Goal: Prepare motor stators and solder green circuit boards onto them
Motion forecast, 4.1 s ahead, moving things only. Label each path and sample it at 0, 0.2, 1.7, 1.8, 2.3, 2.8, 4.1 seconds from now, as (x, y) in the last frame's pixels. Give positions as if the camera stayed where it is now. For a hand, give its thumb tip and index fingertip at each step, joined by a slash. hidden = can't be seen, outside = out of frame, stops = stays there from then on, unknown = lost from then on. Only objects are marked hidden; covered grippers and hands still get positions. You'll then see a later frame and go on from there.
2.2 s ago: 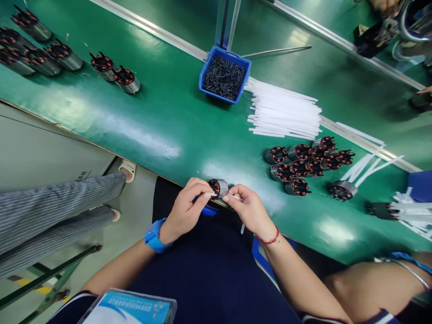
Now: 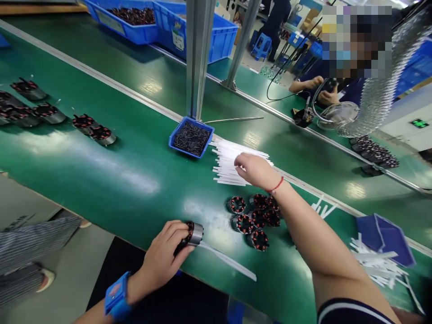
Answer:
steel motor stator with copper windings: (194, 234) (193, 234) (179, 240) (177, 241) (179, 241) (180, 240) (179, 247)
white insulation strip: (229, 261) (229, 263) (189, 305) (194, 312) (194, 293) (206, 287) hidden
white insulation strip: hidden (227, 182) (194, 251) (196, 249) (190, 251) (216, 260) hidden
white insulation strip: hidden hidden hidden hidden hidden (231, 180) (192, 252)
left hand: (189, 243)/(191, 239) (190, 244)/(189, 242) (167, 252)/(173, 253) (167, 250)/(171, 252) (175, 251)/(174, 249) (176, 249)/(175, 249) (166, 252)/(173, 254)
right hand: (238, 169)/(235, 168) (234, 184)/(233, 185) (182, 249)/(185, 246) (182, 250)/(187, 249) (192, 259)/(182, 248) (239, 185)/(238, 182) (185, 254)/(183, 258)

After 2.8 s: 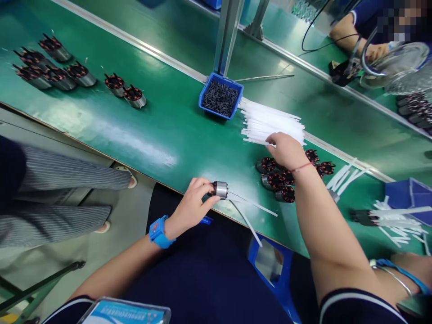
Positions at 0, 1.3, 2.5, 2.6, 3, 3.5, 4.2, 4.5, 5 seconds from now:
white insulation strip: (260, 142) (231, 199) (252, 209) (252, 203) (252, 208) hidden hidden hidden hidden
white insulation strip: hidden hidden (266, 144) (261, 142) (277, 147) (232, 200) (228, 202) stops
left hand: (218, 196)/(216, 196) (210, 198)/(215, 200) (217, 196)/(217, 194) (214, 198)/(213, 198) (213, 200)/(213, 198) (211, 202)/(215, 192) (207, 198)/(214, 199) (206, 198)/(210, 203) (212, 203)/(210, 199)
right hand: (270, 147)/(267, 144) (226, 199)/(223, 203) (270, 147)/(268, 144) (268, 145)/(266, 144) (275, 151)/(269, 149) (236, 203)/(228, 200) (224, 201)/(217, 204) (220, 203)/(219, 207) (221, 203)/(220, 205)

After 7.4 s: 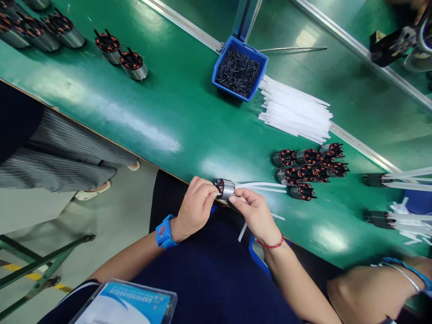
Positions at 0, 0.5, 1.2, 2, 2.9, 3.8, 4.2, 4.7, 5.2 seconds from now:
steel motor stator with copper windings: (225, 189) (225, 189) (238, 193) hidden (347, 198) stops
steel motor stator with copper windings: (288, 176) (288, 176) (288, 176) (282, 181) (222, 184) (223, 185) (222, 184) (225, 182) (228, 185)
white insulation strip: hidden hidden hidden hidden (255, 186) (237, 196) (236, 198) (235, 194) (241, 201)
left hand: (214, 191)/(218, 197) (222, 197)/(222, 196) (244, 186)/(251, 195) (279, 188)/(278, 186) (218, 191)/(220, 185) (215, 190)/(218, 192) (214, 191)/(215, 194) (221, 191)/(221, 187) (222, 193)/(221, 194)
right hand: (229, 197)/(229, 198) (233, 200)/(223, 192) (247, 219)/(258, 194) unknown

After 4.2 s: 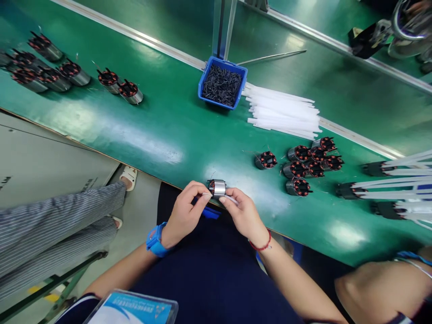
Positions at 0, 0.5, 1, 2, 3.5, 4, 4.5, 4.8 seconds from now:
steel motor stator with copper windings: (217, 188) (220, 186) (222, 188) (221, 192) (223, 198) stops
white insulation strip: (231, 200) (230, 197) (237, 202) (250, 207) (235, 224) (231, 222) hidden hidden
white insulation strip: hidden hidden hidden (260, 128) (234, 205) (233, 208) (229, 209) (232, 212)
left hand: (208, 195)/(210, 197) (216, 195)/(216, 191) (218, 196)/(216, 197) (218, 199)/(217, 199) (213, 200)/(217, 202) (212, 204)/(215, 204) (221, 207)/(218, 203) (220, 207)/(218, 204)
right hand: (222, 197)/(220, 198) (234, 198)/(222, 191) (245, 208)/(231, 198) (270, 132)/(264, 130) (226, 208)/(229, 207) (224, 209)/(228, 211) (230, 207)/(228, 213) (233, 210)/(234, 217)

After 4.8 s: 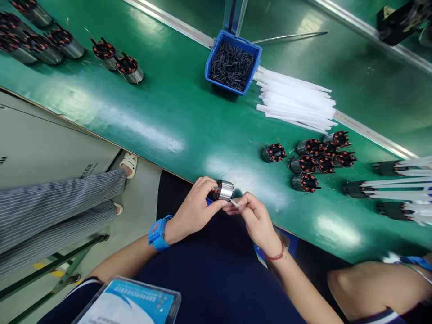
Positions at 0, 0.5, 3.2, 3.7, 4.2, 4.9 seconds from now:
steel motor stator with copper windings: (225, 191) (237, 179) hidden (228, 178) (230, 179) (232, 180)
white insulation strip: (235, 204) (254, 198) hidden hidden hidden hidden
white insulation strip: hidden (284, 119) (303, 135) stops
white insulation strip: hidden hidden hidden (268, 116) (303, 110) (258, 187)
left hand: (223, 199)/(220, 196) (232, 186)/(233, 184) unknown
right hand: (236, 203)/(237, 210) (294, 125)/(290, 119) (281, 134)/(277, 125) (284, 108)/(281, 109) (307, 119)/(304, 105) (266, 191)/(258, 189)

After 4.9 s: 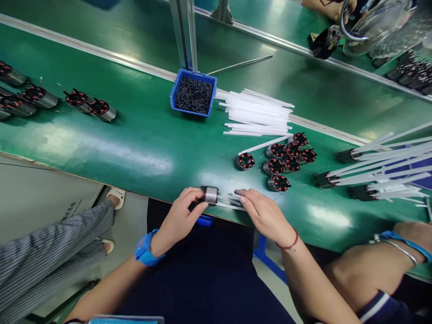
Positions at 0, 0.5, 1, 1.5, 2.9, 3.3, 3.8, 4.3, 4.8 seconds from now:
steel motor stator with copper windings: (210, 194) (210, 196) (210, 195) (209, 196) (207, 200) (205, 199) (203, 200) (205, 199) (201, 202)
white insulation strip: (235, 196) (242, 197) (228, 192) (223, 191) (221, 200) (236, 199) (228, 200) (218, 201) (217, 206)
left hand: (205, 202)/(206, 200) (205, 204)/(206, 200) (204, 204)/(205, 197) (204, 205)/(206, 198) (203, 208)/(202, 207) (202, 208)/(203, 206) (200, 208)/(201, 204) (195, 207)/(203, 204) (189, 206)/(194, 209)
right hand: (242, 199)/(236, 198) (242, 201)/(242, 208) (224, 201)/(225, 203) (225, 201)/(225, 207) (213, 207)/(216, 211) (230, 201)/(224, 193) (234, 205)/(228, 202) (213, 200)/(212, 209) (204, 210)/(209, 210)

